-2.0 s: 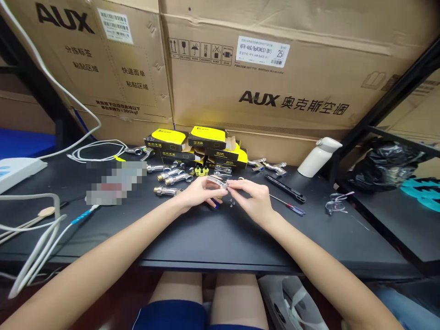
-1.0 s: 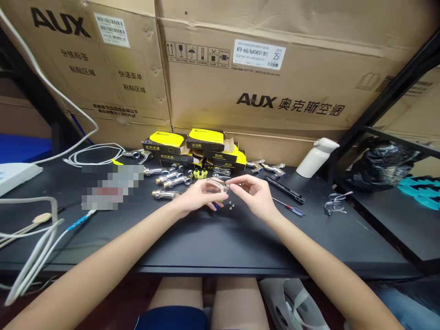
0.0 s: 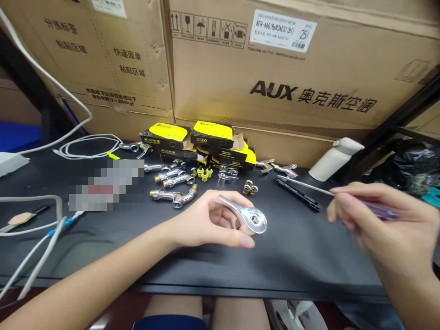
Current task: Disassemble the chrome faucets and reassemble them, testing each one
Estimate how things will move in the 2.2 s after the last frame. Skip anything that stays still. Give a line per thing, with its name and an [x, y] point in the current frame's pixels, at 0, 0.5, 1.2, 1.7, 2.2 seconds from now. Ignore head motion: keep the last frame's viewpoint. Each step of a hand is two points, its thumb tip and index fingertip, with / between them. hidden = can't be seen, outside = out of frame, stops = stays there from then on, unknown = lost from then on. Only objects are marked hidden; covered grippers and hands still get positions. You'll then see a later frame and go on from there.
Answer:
chrome faucet lever handle with cartridge: [247, 216] [247, 221] [247, 217] [247, 209] [244, 200]
red and purple screwdriver: [351, 201] [343, 199] [323, 196] [303, 173] [301, 177]
left hand: [252, 254]/[254, 221] [245, 262]/[252, 224] [254, 254]/[254, 225] [253, 234]/[249, 221] [253, 226]/[248, 213]

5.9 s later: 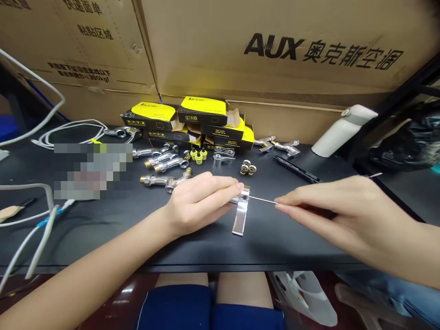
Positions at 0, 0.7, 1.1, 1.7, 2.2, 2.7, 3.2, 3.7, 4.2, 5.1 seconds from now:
chrome faucet lever handle with cartridge: [241, 209] [239, 213] [231, 201] [223, 182] [202, 152] [202, 149] [211, 163] [214, 166] [214, 166] [228, 157]
red and purple screwdriver: [309, 205] [302, 225] [320, 212] [296, 187] [307, 190] stops
small blue cap: hidden hidden hidden hidden [219, 190] [220, 184] [222, 176] [224, 166] [229, 162] [237, 155]
left hand: [233, 199]/[243, 193] [225, 201]/[242, 209] [234, 198]/[234, 190] [237, 196]/[228, 182] [220, 158]/[213, 157] [217, 157]/[210, 154] [223, 171]/[220, 158] [227, 174]/[224, 161] [229, 176]/[225, 173] [175, 195]/[185, 184]
right hand: [282, 213]/[282, 222] [275, 220]/[278, 234] [294, 197]/[285, 212] [294, 185]/[293, 188] [243, 189]/[236, 187] [221, 192]/[218, 194] [226, 192]/[222, 193] [229, 170]/[225, 168] [228, 176]/[222, 167] [237, 163]/[239, 158]

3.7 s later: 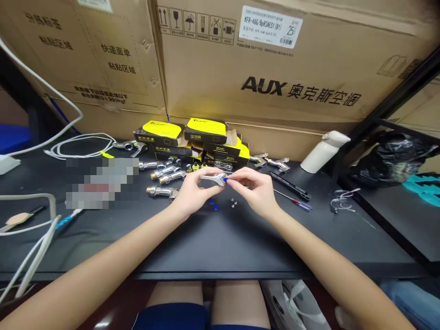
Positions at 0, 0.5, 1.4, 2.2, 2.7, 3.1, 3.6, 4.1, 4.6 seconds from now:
chrome faucet lever handle with cartridge: [216, 179] [216, 179] [228, 174] [229, 177] [227, 175] [228, 171] [229, 186] [228, 192] [229, 186]
small blue cap: [225, 180] [229, 176] [236, 170] [237, 169] hidden hidden hidden hidden hidden
chrome faucet body: [165, 192] [165, 192] [175, 198] [214, 191] [208, 173] [207, 173] [210, 174] [213, 182] [211, 178]
left hand: [227, 186]/[225, 175] [229, 188]/[226, 186] [181, 204]/[189, 195] [217, 198]/[222, 189] [214, 171]/[212, 170] [215, 169]/[211, 172] [215, 172]/[211, 172] [218, 181]/[213, 183] [217, 176]/[212, 181]
right hand: [229, 183]/[226, 181] [228, 188]/[223, 180] [236, 177]/[237, 172] [239, 181]/[238, 172] [231, 186]/[230, 173] [243, 170]/[237, 188] [233, 183]/[241, 208] [242, 179]/[228, 167] [224, 189]/[222, 191]

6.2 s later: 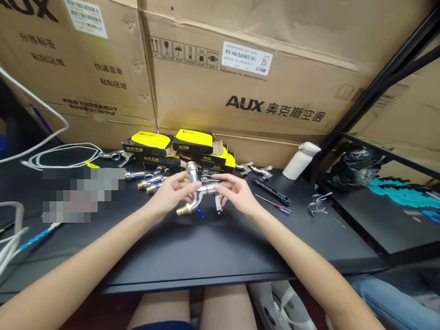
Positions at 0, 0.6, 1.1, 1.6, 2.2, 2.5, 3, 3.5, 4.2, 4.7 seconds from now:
chrome faucet lever handle with cartridge: [217, 195] [261, 164] [272, 173] [278, 178] stops
chrome faucet body: [195, 188] [257, 147] [263, 163] [267, 172] stops
chrome faucet body: [155, 187] hidden hidden hidden [165, 186] [155, 207] [161, 210] stops
yellow valve cartridge: hidden hidden hidden [187, 182] [187, 182] [187, 182] [185, 180] [178, 185] [176, 183] [182, 184]
left hand: [202, 184]/[198, 183] [185, 164]/[191, 167] [189, 168]/[192, 172] [181, 175]/[181, 169] [164, 191]/[169, 190] [161, 207]/[162, 198] [191, 182]/[190, 183] [184, 188]/[186, 186] [186, 186]/[186, 182] [185, 186]/[188, 182]
right hand: [215, 186]/[211, 179] [262, 153]/[261, 154] unknown

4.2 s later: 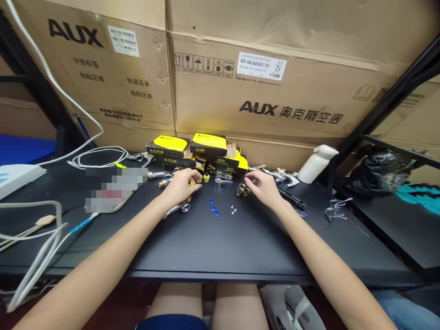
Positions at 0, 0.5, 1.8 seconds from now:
chrome faucet body: [179, 208] [179, 208] [208, 192]
metal retaining ring nut: [247, 192] [246, 191] [233, 188]
left hand: [202, 186]/[201, 182] [201, 186]/[204, 182] [217, 192]/[219, 186]
right hand: [246, 180]/[244, 180] [248, 185]/[246, 186] [232, 196]/[231, 186]

